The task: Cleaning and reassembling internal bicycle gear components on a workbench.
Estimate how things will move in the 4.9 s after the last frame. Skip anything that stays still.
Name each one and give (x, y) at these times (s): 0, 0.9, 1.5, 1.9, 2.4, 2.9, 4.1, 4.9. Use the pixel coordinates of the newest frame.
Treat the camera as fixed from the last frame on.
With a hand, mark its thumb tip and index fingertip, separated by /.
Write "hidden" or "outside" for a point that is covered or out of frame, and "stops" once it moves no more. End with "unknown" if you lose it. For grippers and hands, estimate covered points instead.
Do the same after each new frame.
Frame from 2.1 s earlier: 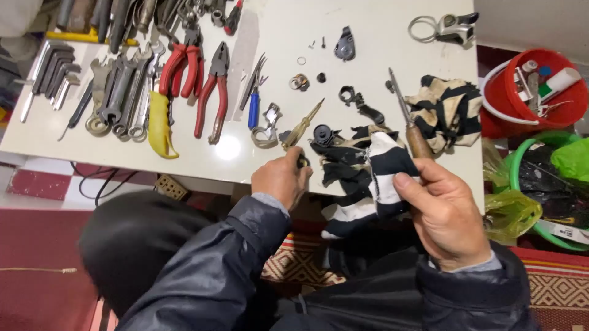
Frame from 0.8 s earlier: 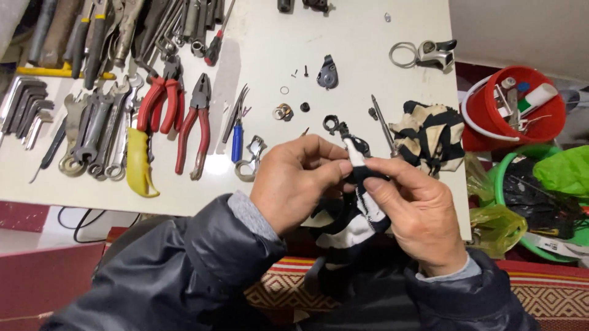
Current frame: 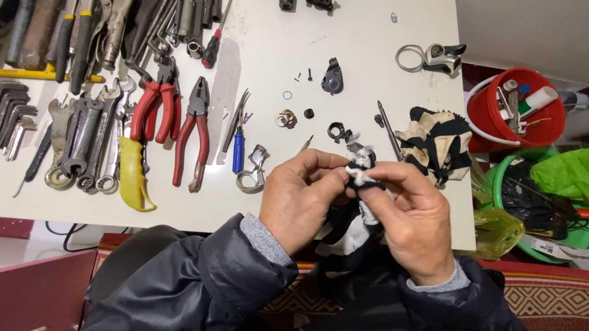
black and white striped cloth: (357, 213) (366, 226) (369, 227) (369, 229) (370, 229) (369, 229) (352, 235) (348, 234)
small black plastic ring: hidden hidden hidden hidden hidden hidden (287, 220) (258, 212)
left hand: (345, 172)/(349, 169) (360, 193)/(355, 188) (362, 197)/(366, 166) (361, 198)/(366, 168) (361, 196)/(366, 166) (361, 195)/(364, 166) (280, 218)/(291, 207) (252, 211)/(250, 196)
right hand: (363, 190)/(365, 175) (378, 191)/(378, 177) (377, 192)/(375, 182) (374, 191)/(371, 182) (376, 191)/(374, 183) (374, 193)/(371, 180) (361, 197)/(363, 185) (357, 197)/(355, 187)

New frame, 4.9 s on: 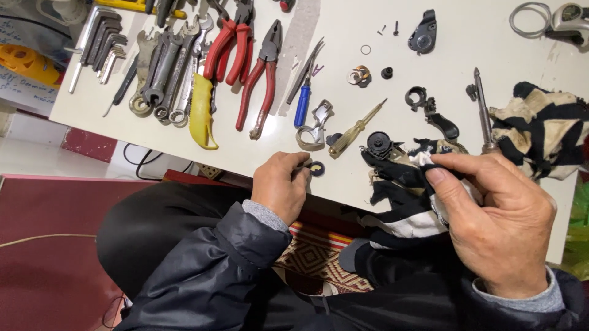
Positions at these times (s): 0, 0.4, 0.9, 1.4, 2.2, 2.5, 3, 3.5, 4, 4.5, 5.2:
black and white striped cloth: (416, 207) (424, 208) (429, 208) (432, 207) (427, 207) (427, 206) (427, 207) (414, 207) (408, 208) (405, 211) (412, 210)
round black gear indicator cover: (333, 140) (333, 140) hidden hidden (338, 137) (340, 139) (379, 166) (393, 180) (397, 184) (395, 184) (400, 177)
yellowish tester screwdriver: (357, 129) (357, 129) (358, 125) (379, 105) stops
left hand: (307, 170)/(306, 155) (346, 166)/(340, 157) (318, 154)/(322, 153) (336, 120)/(340, 121) (331, 146)/(323, 135) (333, 148)/(327, 128) (387, 180)/(374, 155) (396, 194)/(394, 168) (399, 199)/(400, 172) (396, 196)/(402, 173) (396, 191)/(398, 166)
right hand: (437, 168)/(437, 157) (451, 168)/(453, 155) (451, 170)/(453, 158) (450, 170)/(454, 161) (443, 170)/(447, 161) (442, 171)/(444, 162) (434, 176)/(436, 163) (415, 183)/(415, 169) (413, 175)/(415, 170) (407, 181)/(402, 175) (425, 177)/(420, 170)

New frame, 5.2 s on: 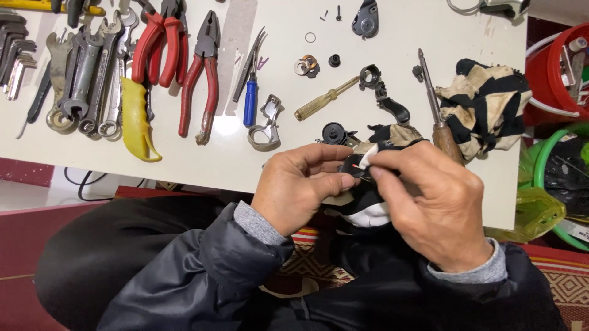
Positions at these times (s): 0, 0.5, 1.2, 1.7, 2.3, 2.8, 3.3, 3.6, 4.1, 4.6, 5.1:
left hand: (353, 182)/(353, 156) (343, 172)/(351, 156) (343, 169)/(353, 153) (344, 169)/(356, 156) (345, 172)/(355, 150) (349, 178)/(354, 155) (355, 187)/(357, 160) (353, 181)/(356, 159) (352, 176)/(354, 159) (349, 173)/(356, 161) (347, 171)/(352, 160)
right hand: (377, 166)/(371, 159) (361, 175)/(359, 170) (368, 166)/(365, 165) (374, 166)/(371, 167) (375, 167)/(375, 160) (377, 169)/(373, 162) (373, 172)/(369, 164) (382, 164)/(382, 157) (377, 166)/(376, 165) (373, 166)/(373, 164) (371, 166)/(371, 163)

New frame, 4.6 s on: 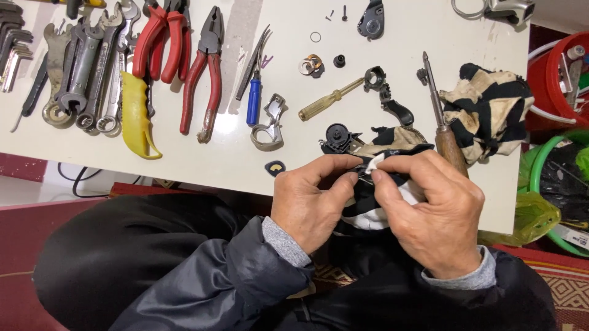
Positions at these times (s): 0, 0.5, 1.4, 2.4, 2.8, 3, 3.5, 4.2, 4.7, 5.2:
round black gear indicator cover: (361, 171) (359, 169) (357, 171) (353, 166) (353, 166) (349, 162) (348, 162) (351, 162) (354, 165) (355, 164)
left hand: (354, 174)/(361, 162) (352, 173)/(357, 161) (350, 173)/(358, 164) (352, 168)/(351, 154) (353, 169)/(347, 158) (350, 163)/(344, 148) (351, 166)/(349, 144) (351, 164)/(347, 145) (355, 169)/(353, 149) (353, 169)/(352, 149)
right hand: (379, 168)/(379, 166) (376, 168)/(377, 165) (367, 175)/(367, 170) (380, 173)/(378, 165) (382, 167)/(381, 160) (385, 168)/(385, 161) (368, 171)/(370, 171) (386, 164)/(385, 164) (380, 162)/(382, 162) (387, 161)/(386, 156)

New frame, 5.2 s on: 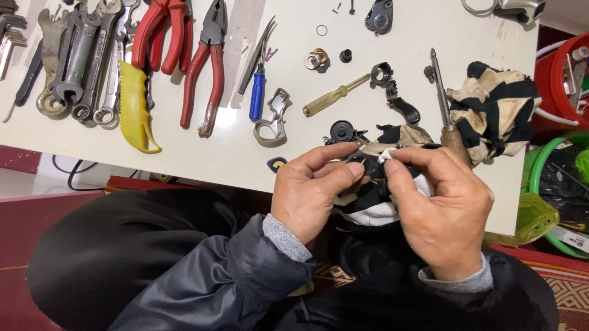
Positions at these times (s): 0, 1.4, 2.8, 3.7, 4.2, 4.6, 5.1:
round black gear indicator cover: (361, 163) (357, 172) (367, 170) (365, 169) (323, 134) (306, 117) (355, 158)
left hand: (360, 168)/(358, 147) (359, 174)/(362, 159) (363, 173)/(361, 164) (358, 175)/(356, 169) (328, 139)/(321, 119) (297, 114)/(300, 103) (348, 149)/(360, 151)
right hand: (395, 160)/(394, 155) (376, 170)/(376, 164) (392, 166)/(389, 161) (395, 165)/(393, 160) (393, 160)/(390, 152) (396, 162)/(396, 151) (368, 170)/(368, 161)

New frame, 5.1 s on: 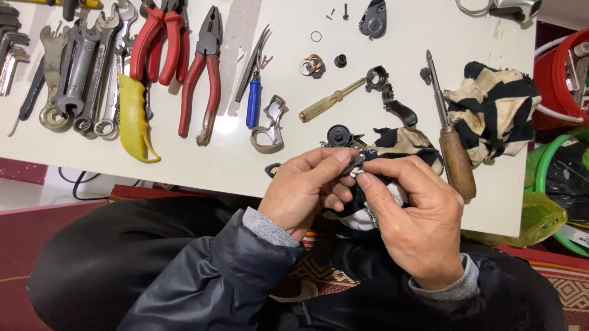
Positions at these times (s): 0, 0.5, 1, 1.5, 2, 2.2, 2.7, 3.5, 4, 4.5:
black and white striped cloth: (370, 202) (375, 202) (375, 201) (374, 204) (372, 205) (370, 205) (369, 205) (361, 204) (358, 207) (346, 209)
round black gear indicator cover: (352, 163) (353, 163) (362, 165) (354, 159) (320, 152) (319, 158) (316, 168) (316, 168) (316, 168) hidden
silver shifter clamp bracket: (270, 127) (270, 127) (270, 127) (270, 127) (270, 127) (270, 127) (265, 126) (265, 126) (302, 134) (346, 150)
left hand: (344, 154)/(356, 156) (347, 154)/(366, 184) (355, 161)/(365, 173) (345, 161)/(355, 165) (310, 151)/(312, 150) (305, 159)/(314, 154) (283, 150)/(248, 129) (283, 146)/(255, 127) (312, 160)/(291, 134) (337, 184)/(333, 159)
right hand: (364, 175)/(364, 166) (372, 171)/(370, 165) (380, 169)/(382, 162) (389, 169)/(393, 164) (394, 166)/(399, 160) (392, 166)/(398, 160) (382, 175)/(395, 148) (366, 186)/(367, 173) (369, 176)/(375, 162) (346, 185)/(343, 174)

